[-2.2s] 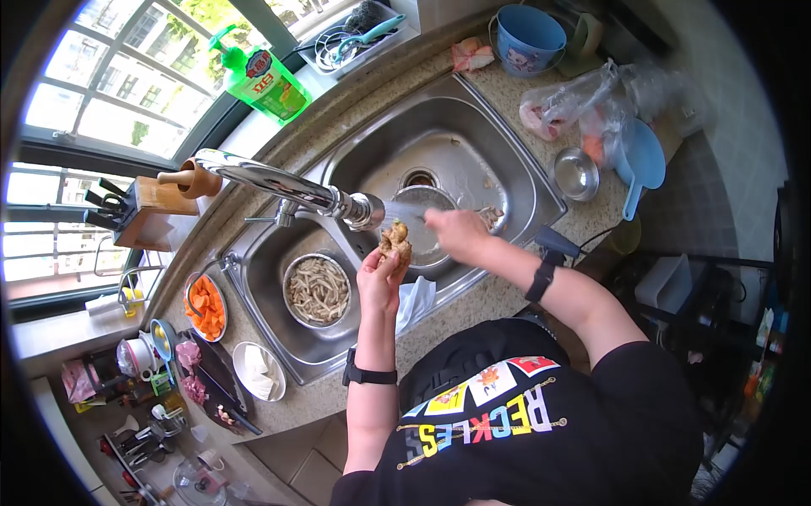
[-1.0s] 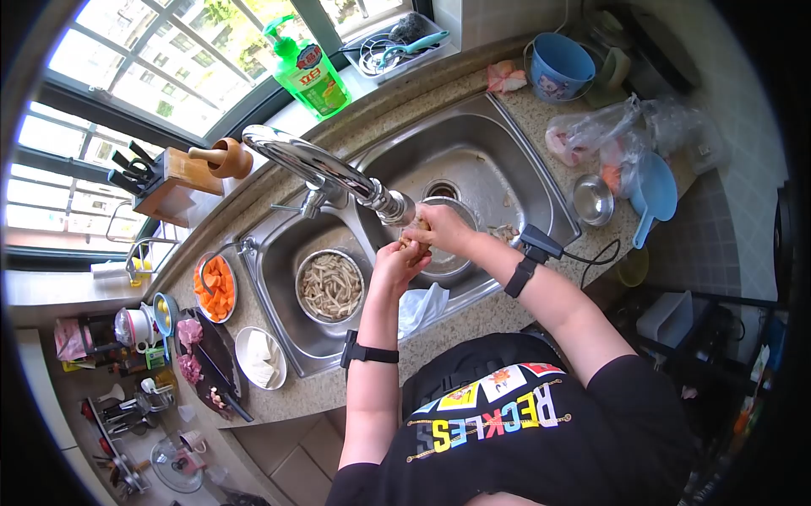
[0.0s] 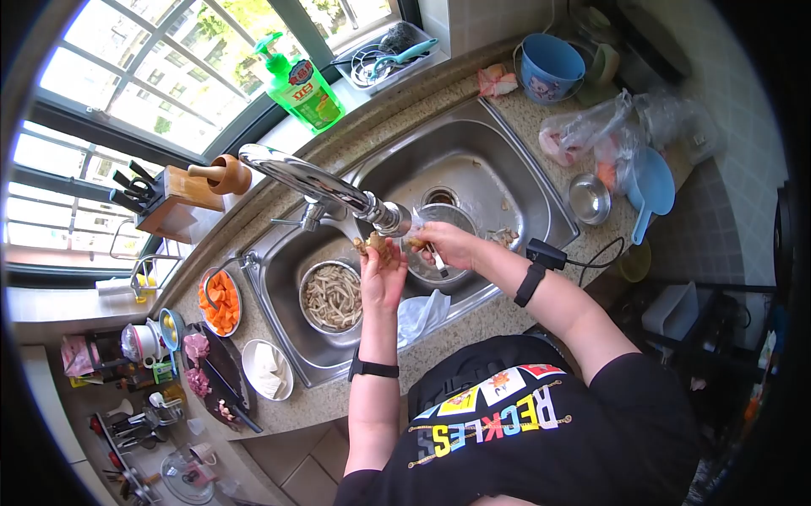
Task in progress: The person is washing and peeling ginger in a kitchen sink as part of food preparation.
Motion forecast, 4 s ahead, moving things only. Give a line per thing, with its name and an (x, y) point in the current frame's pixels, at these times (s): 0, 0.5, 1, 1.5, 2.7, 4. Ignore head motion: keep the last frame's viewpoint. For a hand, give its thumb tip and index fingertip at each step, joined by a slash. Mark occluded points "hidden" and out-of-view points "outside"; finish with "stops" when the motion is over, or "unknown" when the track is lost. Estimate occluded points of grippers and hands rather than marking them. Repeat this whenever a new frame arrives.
knobby ginger piece: (378, 245) (393, 243) (411, 240) (426, 237) (412, 252) (418, 254)
brown ginger chunk: hidden hidden hidden (480, 129) (515, 107) (515, 107)
small dark-handled paring knife: (437, 261) (456, 228) (472, 199) (486, 173) (419, 236) hidden
left hand: (365, 245)/(376, 237) (376, 228)/(388, 215) (413, 221)/(419, 220) (425, 219)/(422, 210) (411, 253)/(407, 238) (409, 248)/(413, 240)
right hand: (414, 227)/(413, 237) (409, 239)/(412, 232) (422, 221)/(428, 224) (484, 129)/(493, 135) (426, 239)/(428, 239) (423, 259)/(436, 250)

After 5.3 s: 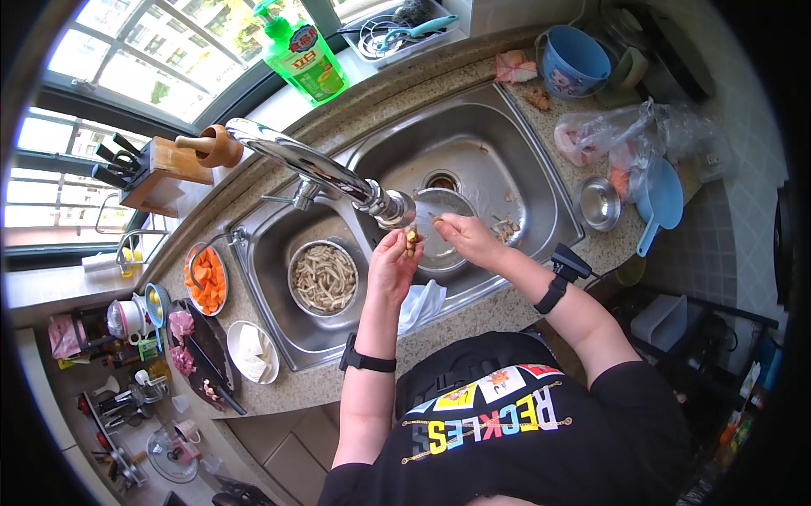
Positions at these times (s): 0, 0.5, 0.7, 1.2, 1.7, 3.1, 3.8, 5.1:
knobby ginger piece: (411, 240) (420, 237) (420, 239) (428, 246) stops
left hand: (400, 229)/(407, 224) (409, 230)/(419, 223) (410, 232)/(419, 225) (421, 239)/(421, 236) (415, 233)/(417, 229) (425, 240)/(423, 235) (423, 243)/(424, 235) (425, 242)/(427, 225)
right hand: (436, 224)/(444, 230) (427, 232)/(437, 229) (432, 239)/(438, 235) (456, 221)/(453, 218) (423, 245)/(444, 228) (452, 226)/(452, 222) (441, 215)/(450, 224) (429, 242)/(436, 241)

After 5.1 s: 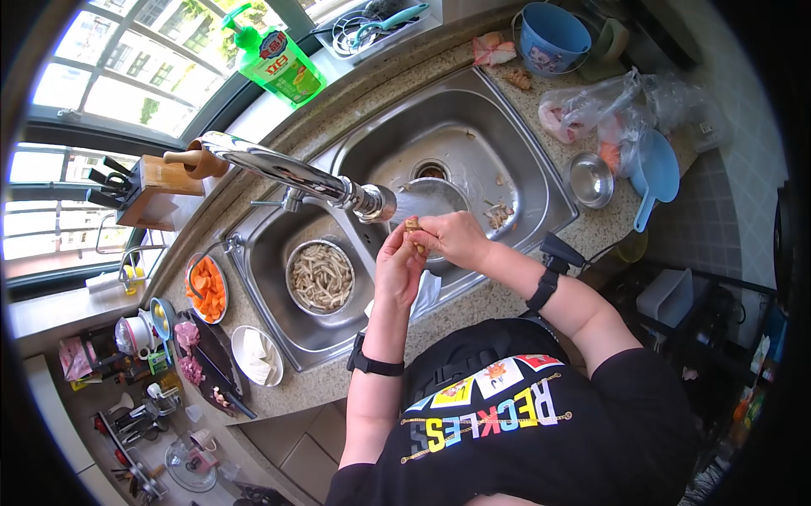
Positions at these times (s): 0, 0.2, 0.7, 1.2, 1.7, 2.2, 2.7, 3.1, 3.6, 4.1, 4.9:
left hand: (411, 233)/(411, 216) (409, 234)/(413, 220) (401, 227)/(410, 218) (403, 233)/(410, 226) (396, 230)/(402, 222) (398, 229)/(400, 227) (398, 224)/(395, 224) (393, 228)/(392, 231) (403, 228)/(404, 224) (405, 229)/(401, 223) (419, 238)/(415, 232)
right hand: (412, 233)/(421, 231) (415, 233)/(429, 230) (417, 238)/(435, 223) (417, 248)/(432, 238) (441, 235)/(437, 234) (438, 241)/(435, 236) (438, 231)/(435, 227) (441, 203)/(436, 200) (440, 223)/(436, 222) (424, 227)/(439, 222) (423, 235)/(433, 244)

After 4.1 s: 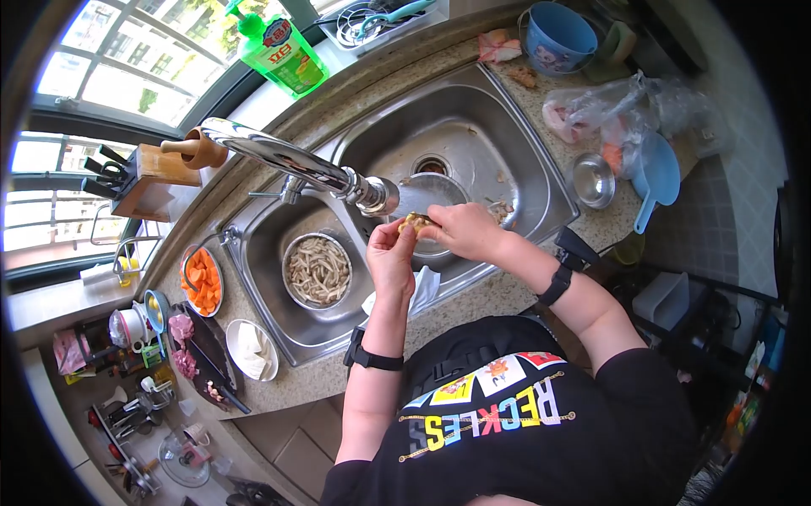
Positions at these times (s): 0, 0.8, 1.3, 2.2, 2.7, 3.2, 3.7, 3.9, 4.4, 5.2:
left hand: (406, 223)/(403, 218) (421, 233)/(417, 227) (403, 217)/(403, 218) (404, 215)/(410, 201) (400, 220)/(400, 210) (399, 218)/(397, 214) (407, 223)/(406, 214) (407, 219)/(408, 205) (399, 222)/(401, 210) (398, 218)/(399, 213)
right hand: (426, 222)/(441, 217) (425, 231)/(435, 239) (432, 207)/(436, 230) (422, 220)/(441, 219) (417, 234)/(435, 229) (418, 220)/(435, 214) (424, 231)/(433, 230) (424, 213)/(427, 232) (419, 236)/(437, 222) (417, 235)/(434, 218)

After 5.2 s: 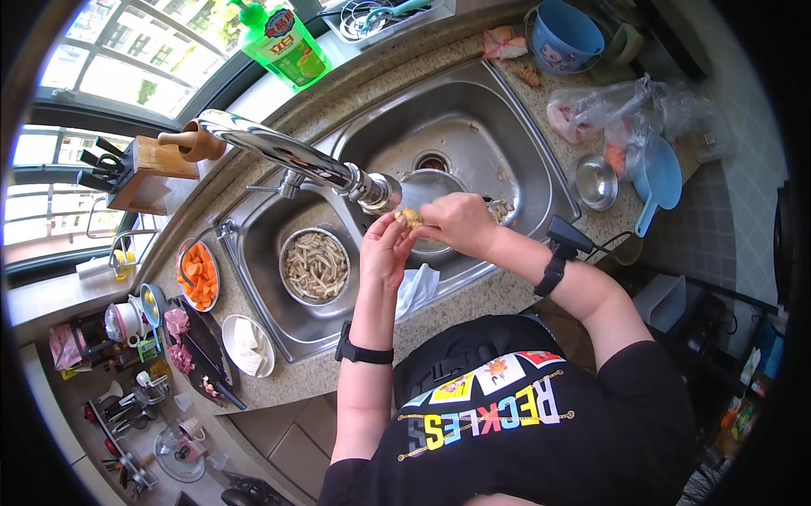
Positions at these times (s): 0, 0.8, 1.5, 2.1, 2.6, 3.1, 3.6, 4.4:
right hand: (418, 233)/(436, 216) (414, 213)/(429, 202) (410, 227)/(428, 210) (419, 244)/(439, 225) (417, 240)/(439, 218) (421, 246)/(435, 238) (411, 229)/(423, 212) (410, 240)/(422, 216)

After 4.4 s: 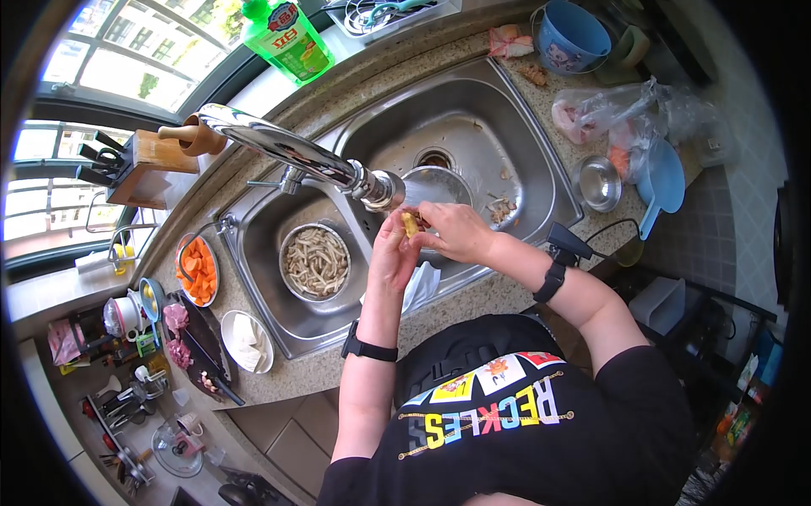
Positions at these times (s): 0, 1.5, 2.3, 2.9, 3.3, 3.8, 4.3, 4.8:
left hand: (397, 215)/(411, 204) (375, 201)/(416, 212) (384, 197)/(419, 219) (395, 202)/(418, 213) (402, 202)/(418, 221) (401, 200)/(416, 215) (398, 196)/(416, 211) (401, 202)/(418, 222)
right hand: (413, 238)/(425, 214) (422, 201)/(423, 200) (424, 243)/(429, 218) (424, 240)/(435, 224) (428, 239)/(432, 218) (422, 238)/(425, 213) (422, 234)/(426, 211) (429, 242)/(437, 226)

